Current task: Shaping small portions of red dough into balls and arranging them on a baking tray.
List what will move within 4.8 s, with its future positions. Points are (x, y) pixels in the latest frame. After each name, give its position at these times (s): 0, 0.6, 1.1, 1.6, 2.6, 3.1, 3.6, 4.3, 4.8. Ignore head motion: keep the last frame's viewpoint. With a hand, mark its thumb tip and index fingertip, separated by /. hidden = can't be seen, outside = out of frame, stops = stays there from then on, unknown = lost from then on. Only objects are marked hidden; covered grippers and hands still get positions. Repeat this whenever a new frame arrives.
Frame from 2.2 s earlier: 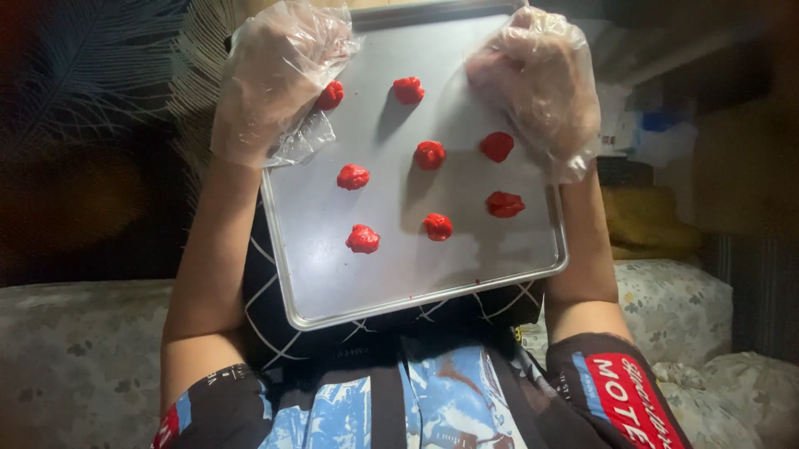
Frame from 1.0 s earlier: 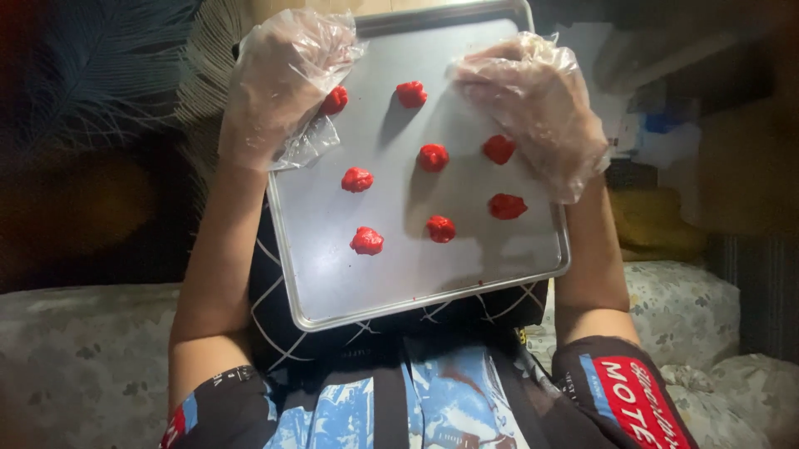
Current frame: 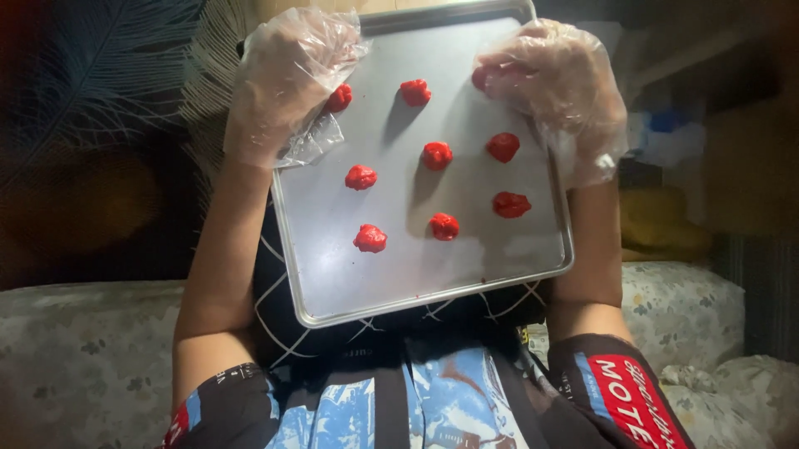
right hand: (477, 78)/(482, 63) (489, 63)/(482, 56) (488, 81)/(481, 61) (486, 64)/(486, 58) (483, 74)/(487, 67) (474, 74)/(481, 73) (495, 77)/(490, 60) (489, 75)/(487, 52) (490, 70)/(493, 58)

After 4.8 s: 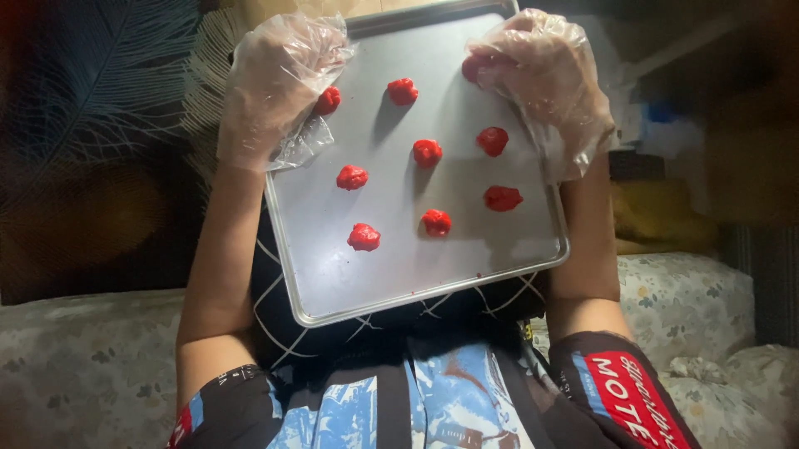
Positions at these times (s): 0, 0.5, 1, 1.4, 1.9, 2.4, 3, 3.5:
right hand: (474, 69)/(475, 57) (484, 70)/(485, 41) (475, 78)/(476, 69) (480, 58)/(485, 58) (599, 148)/(512, 52) (493, 79)/(497, 47) (499, 57)/(512, 31) (473, 49)/(482, 65)

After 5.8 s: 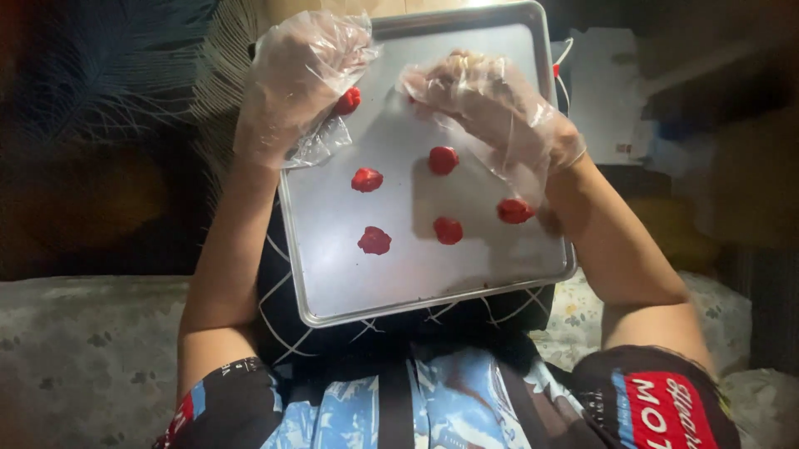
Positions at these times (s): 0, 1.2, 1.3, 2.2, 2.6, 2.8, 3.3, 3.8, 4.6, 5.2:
red dough ball: (419, 95) (468, 96) (471, 90) (493, 84) (444, 89) (441, 90) hidden hidden (420, 108) (421, 108)
left hand: (364, 62)/(344, 32) (481, 96)/(453, 104) (460, 87)/(446, 98) (458, 89)/(471, 78) (456, 91)/(445, 76) (425, 96)/(438, 89) (445, 101)/(453, 90) (408, 84)/(436, 70) (350, 84)/(419, 60) (413, 74)/(436, 68)
right hand: (506, 151)/(455, 86) (539, 108)/(531, 103) (552, 108)/(534, 99) (539, 110)/(539, 103) (522, 107)/(530, 98) (521, 109)/(528, 101) (533, 104)/(528, 99) (522, 110)/(523, 106) stops

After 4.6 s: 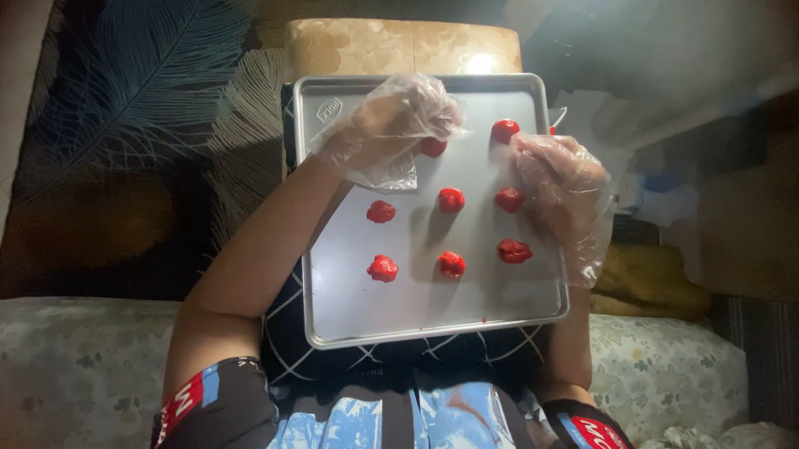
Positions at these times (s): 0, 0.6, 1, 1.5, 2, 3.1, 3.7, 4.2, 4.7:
left hand: (371, 121)/(432, 105) (425, 117)/(444, 113) (374, 117)/(430, 114) (451, 133)/(446, 126) (434, 158)/(441, 123) (458, 156)/(455, 137) (447, 131)/(456, 122) (400, 126)/(442, 115) (370, 117)/(437, 98)

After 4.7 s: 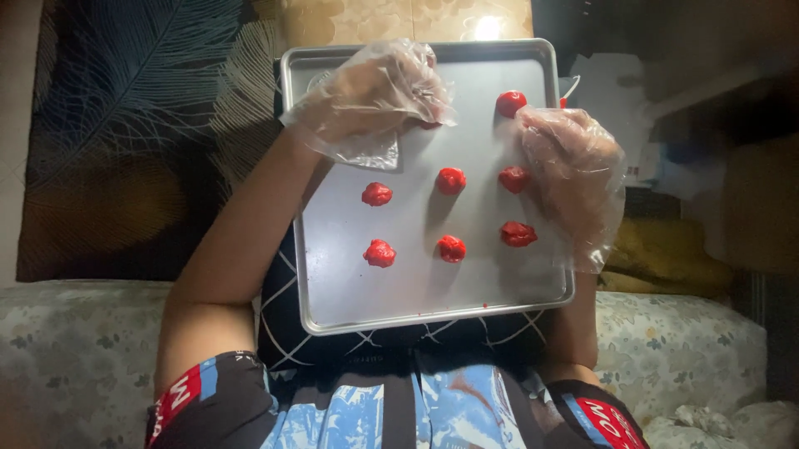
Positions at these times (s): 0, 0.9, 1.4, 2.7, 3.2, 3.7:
left hand: (351, 95)/(427, 70) (435, 115)/(442, 79) (354, 87)/(405, 66) (406, 106)/(427, 118) (458, 122)/(434, 133) (447, 131)/(452, 115)
right hand: (531, 126)/(522, 123) (526, 130)/(520, 124) (529, 125)/(520, 124) (707, 315)/(732, 273) (588, 423)/(583, 435) (459, 371)/(445, 395)

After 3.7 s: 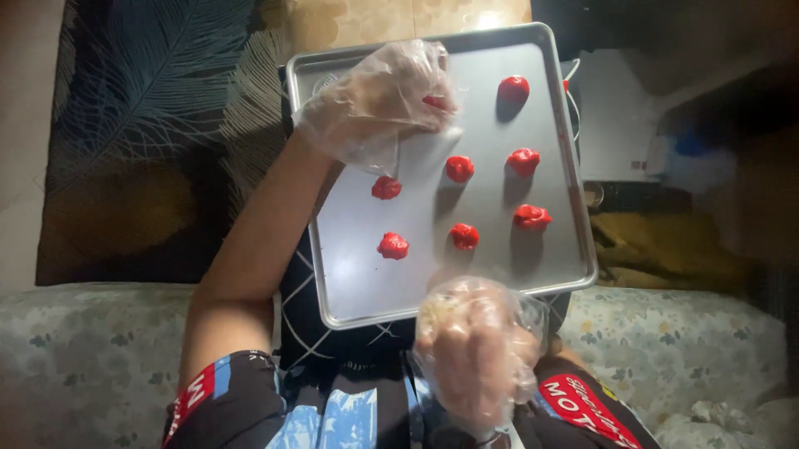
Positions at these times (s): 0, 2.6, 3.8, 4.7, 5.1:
red dough ball: (436, 104) (421, 96) (422, 100) (427, 96) (433, 91)
left hand: (447, 116)/(452, 100) (404, 111)/(408, 84) (401, 73)/(409, 55) (434, 103)/(414, 103) (446, 103)/(432, 99)
right hand: (457, 338)/(443, 360) (392, 266)/(375, 283) stops

